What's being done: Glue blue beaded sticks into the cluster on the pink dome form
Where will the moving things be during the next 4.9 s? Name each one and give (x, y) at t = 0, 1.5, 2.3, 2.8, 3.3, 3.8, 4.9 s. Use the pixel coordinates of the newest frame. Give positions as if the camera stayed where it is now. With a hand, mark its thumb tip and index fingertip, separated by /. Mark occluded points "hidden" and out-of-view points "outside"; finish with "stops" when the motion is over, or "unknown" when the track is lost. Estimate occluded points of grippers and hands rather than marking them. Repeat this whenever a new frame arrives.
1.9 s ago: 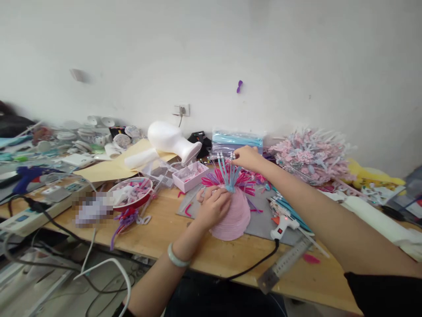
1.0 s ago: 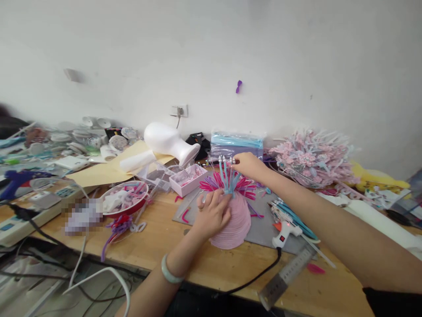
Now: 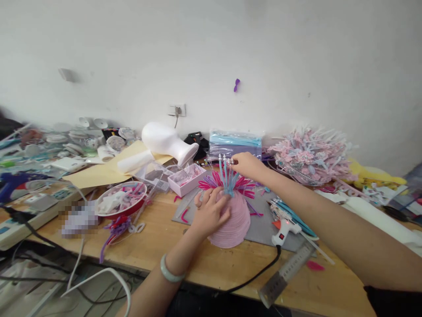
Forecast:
left hand: (226, 207)/(229, 199) (226, 207)/(230, 198) (224, 206)/(227, 206) (227, 210)/(231, 198) (227, 210)/(234, 198) (227, 211)/(234, 199) (236, 170)/(235, 168)

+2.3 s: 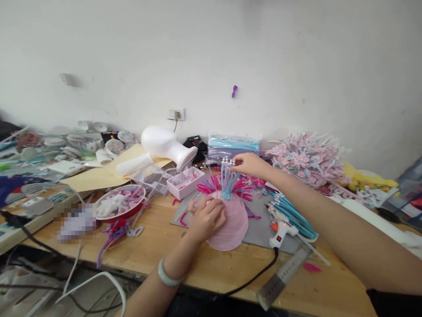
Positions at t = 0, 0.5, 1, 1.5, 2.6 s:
left hand: (222, 209)/(225, 208) (225, 212)/(229, 201) (225, 213)/(232, 201) (225, 214)/(231, 201) (234, 173)/(233, 171)

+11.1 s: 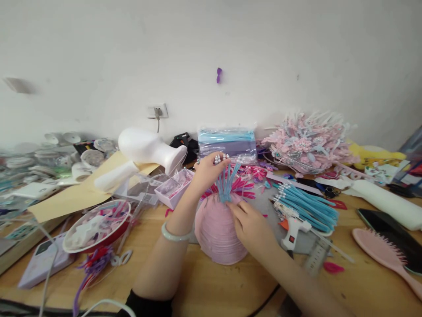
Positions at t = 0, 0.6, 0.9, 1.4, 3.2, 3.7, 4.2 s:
white cable: (113, 301) (113, 301) (113, 301) (113, 301) hidden hidden (11, 216)

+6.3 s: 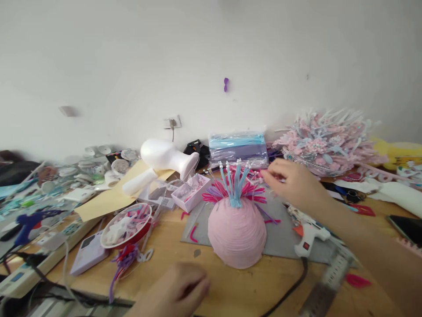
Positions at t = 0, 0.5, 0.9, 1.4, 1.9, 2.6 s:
left hand: (201, 293)/(198, 306) (235, 219)/(235, 210) (235, 215)/(236, 204) (234, 217)/(237, 205) (235, 216)/(237, 203) (236, 214)/(237, 203)
right hand: (262, 172)/(268, 186) (236, 164)/(234, 164) (238, 166)/(239, 169) (234, 167)/(234, 170) stops

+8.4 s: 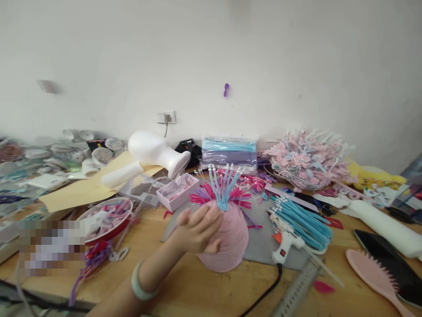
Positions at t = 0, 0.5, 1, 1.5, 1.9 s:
left hand: (220, 242)/(225, 221) (222, 226)/(226, 206) stops

